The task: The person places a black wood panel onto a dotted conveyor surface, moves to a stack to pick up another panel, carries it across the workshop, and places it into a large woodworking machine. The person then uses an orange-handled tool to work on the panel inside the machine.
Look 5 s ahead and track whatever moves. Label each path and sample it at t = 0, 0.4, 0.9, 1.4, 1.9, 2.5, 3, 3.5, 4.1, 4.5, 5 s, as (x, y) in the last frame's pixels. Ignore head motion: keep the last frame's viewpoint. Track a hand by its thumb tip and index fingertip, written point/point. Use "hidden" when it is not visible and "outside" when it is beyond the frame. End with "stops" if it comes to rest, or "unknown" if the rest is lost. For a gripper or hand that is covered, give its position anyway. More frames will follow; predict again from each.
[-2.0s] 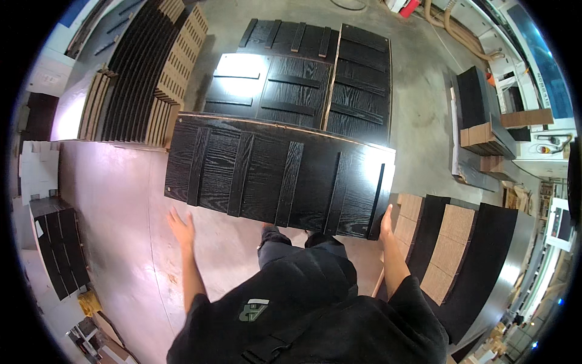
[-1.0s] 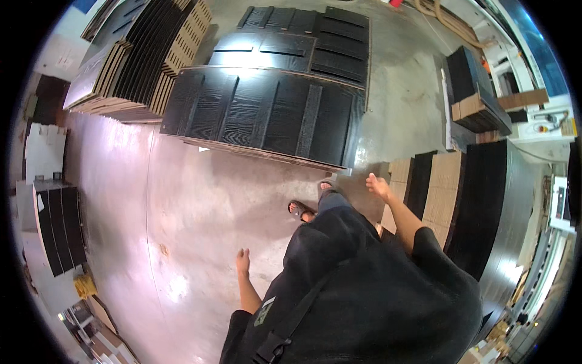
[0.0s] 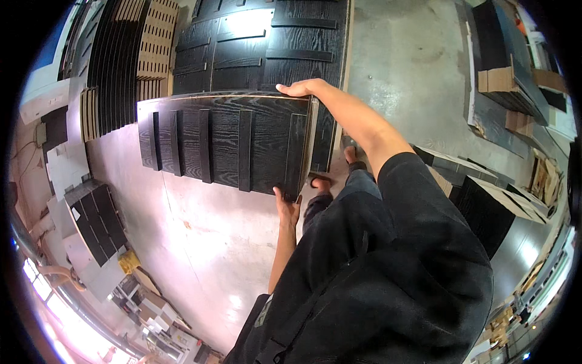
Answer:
left hand: (272, 187)/(285, 180) (275, 185)/(287, 179) (280, 190)/(284, 185) (281, 188)/(277, 182) (280, 187)/(285, 182) (276, 201)/(286, 191) (309, 146)/(309, 152) (338, 66)/(335, 75) outside/(353, 2) outside outside
right hand: (278, 86)/(289, 90) (278, 92)/(288, 99) (287, 99)/(284, 94) (287, 99)/(282, 94) (285, 98)/(295, 100) (344, 100)/(349, 101) (373, 96)/(372, 100) (431, 66)/(426, 69) (446, 43)/(440, 45) (454, 15)/(448, 16) outside

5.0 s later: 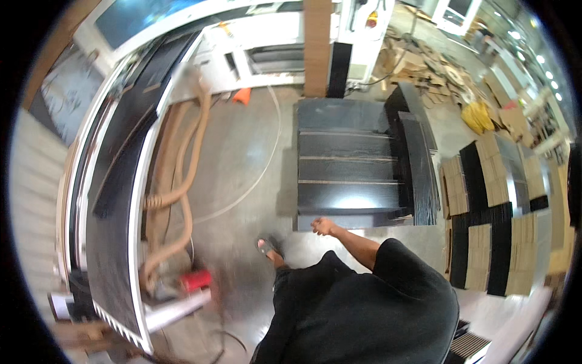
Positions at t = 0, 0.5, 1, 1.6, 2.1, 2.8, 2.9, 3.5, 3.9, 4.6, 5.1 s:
narrow black wood panel: (151, 69) (151, 69) (151, 69) (151, 69) (151, 69) (151, 69) (151, 69) (151, 69) (151, 69) (146, 77) (142, 84)
orange-handled air blow gun: (225, 28) (225, 28) (225, 28) (225, 28) (232, 31) (198, 52) (202, 43) (192, 47) (173, 42) (195, 32) (221, 29)
left hand: (282, 311)/(282, 311) (199, 208)/(202, 207) (212, 121)/(214, 123) (175, 56)/(175, 56) (188, 54)/(187, 55) (168, 69)/(163, 69) (168, 73)/(160, 73) (169, 68)/(161, 70) (153, 70)/(146, 70) unknown
right hand: (310, 223)/(311, 226) (294, 220)/(296, 224) (248, 117)/(248, 122) (231, 67)/(233, 68) (233, 36)/(239, 34) (202, 57)/(205, 61) (206, 49)/(209, 52) (198, 53)/(203, 55) (179, 47)/(184, 49) (200, 37)/(203, 37) (227, 32)/(229, 26)

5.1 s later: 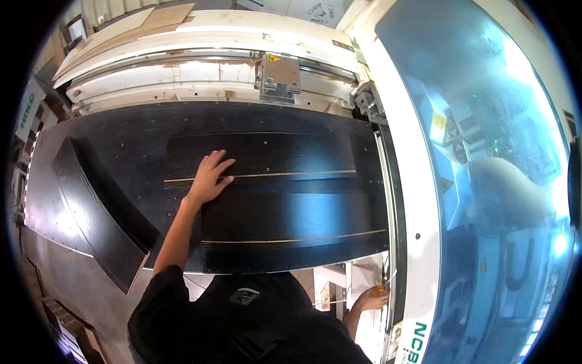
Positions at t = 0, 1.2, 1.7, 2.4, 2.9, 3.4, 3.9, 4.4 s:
narrow black wood panel: (262, 155) (214, 194) (135, 222) (100, 210) (95, 205) stops
narrow black wood panel: (296, 217) (296, 217) (296, 217) (287, 216) (294, 210) (310, 134) (320, 121) (321, 123)
left hand: (233, 181)/(235, 163) (124, 205)/(115, 206) (119, 223)/(97, 219) (97, 219)/(83, 219) (161, 200)/(144, 181) (248, 159)/(242, 136) (263, 135)/(258, 118) (274, 136)/(270, 119)
right hand: (380, 287)/(390, 290) (332, 172)/(332, 176) (220, 239)/(218, 237) (301, 229)/(303, 222) (306, 235)/(308, 218) (318, 154)/(323, 139) (331, 140)/(355, 136) (331, 141)/(354, 136)

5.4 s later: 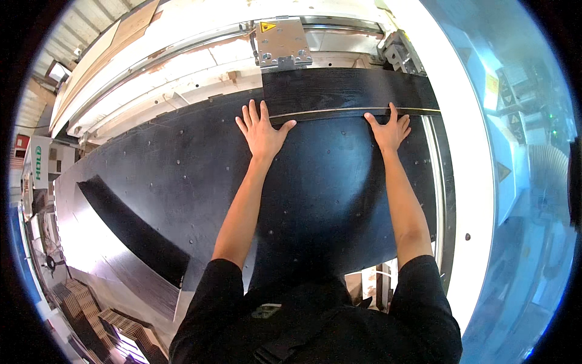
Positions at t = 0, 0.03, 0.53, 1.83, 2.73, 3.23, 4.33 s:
bunch of long black wood panels: hidden hidden hidden (265, 356) (265, 356) (259, 343) (258, 347)
left hand: (294, 123)/(260, 102) (294, 123)/(260, 102) (289, 123)/(258, 102) (339, 337)/(356, 333) (279, 328)/(280, 322) (275, 340)/(278, 332) (269, 352)/(270, 338)
right hand: (364, 115)/(392, 104) (364, 115)/(392, 104) (361, 116)/(391, 106) (253, 311)/(251, 308) (259, 339)/(257, 331) (255, 336)/(257, 326) (232, 338)/(232, 325)

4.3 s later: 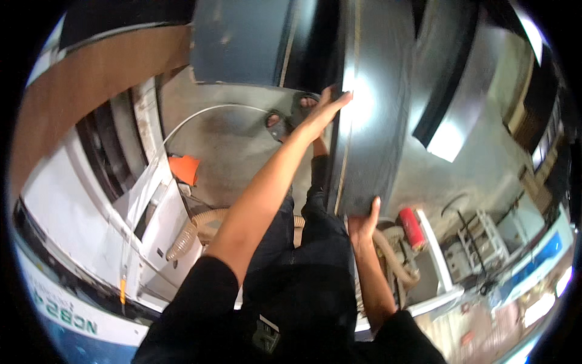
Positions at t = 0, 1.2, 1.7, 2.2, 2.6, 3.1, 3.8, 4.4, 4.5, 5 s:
bunch of long black wood panels: (371, 105) (224, 307) (221, 317) (207, 335) (208, 320) (208, 322) (205, 327) stops
orange-handled air blow gun: (123, 289) (123, 289) (123, 289) (123, 289) (123, 289) (123, 289) (123, 289) (117, 271) (119, 285) (176, 312)
left hand: (354, 95)/(335, 89) (233, 343)/(233, 313) (239, 337)/(245, 312) (263, 342)/(271, 341) (277, 336)/(289, 324) (275, 336)/(287, 323) (279, 338)/(292, 323) (234, 344)/(240, 343) (214, 336)/(218, 332) (197, 328)/(203, 319)
right hand: (379, 199)/(366, 189) (315, 250)/(296, 200) (150, 304)/(153, 280) (142, 309)/(148, 299) (137, 294)/(141, 277) (155, 314)/(167, 293) (166, 319)/(168, 307) (122, 272)/(116, 264) (124, 286)/(122, 278) (181, 316)/(178, 307)

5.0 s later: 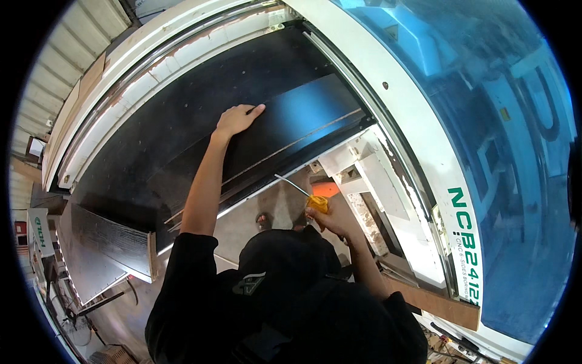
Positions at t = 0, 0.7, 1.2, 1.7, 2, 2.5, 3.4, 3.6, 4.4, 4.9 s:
bunch of long black wood panels: (264, 144) (260, 149) (247, 155) (236, 161) (231, 164) (226, 164) (231, 166) stops
orange-handled air blow gun: (317, 203) (338, 207) (339, 205) (328, 199) (272, 220) (321, 211) (286, 230) (314, 195) (375, 196) (269, 231)
left hand: (264, 107)/(255, 112) (269, 109)/(260, 113) (273, 109)/(263, 112) (244, 125)/(237, 128) (236, 131)/(233, 131) (216, 138)/(214, 140) (215, 138)/(212, 141) (215, 137)/(212, 141) (220, 145)/(215, 136) (219, 147)/(213, 138)
right hand: (311, 210)/(316, 208) (326, 209)/(325, 209) (326, 205)/(330, 211) (312, 204)/(316, 206) (263, 228)/(265, 218) (307, 216)/(310, 220) (270, 237)/(278, 234) (299, 204)/(304, 200) (358, 196)/(359, 200) (255, 239)/(264, 232)

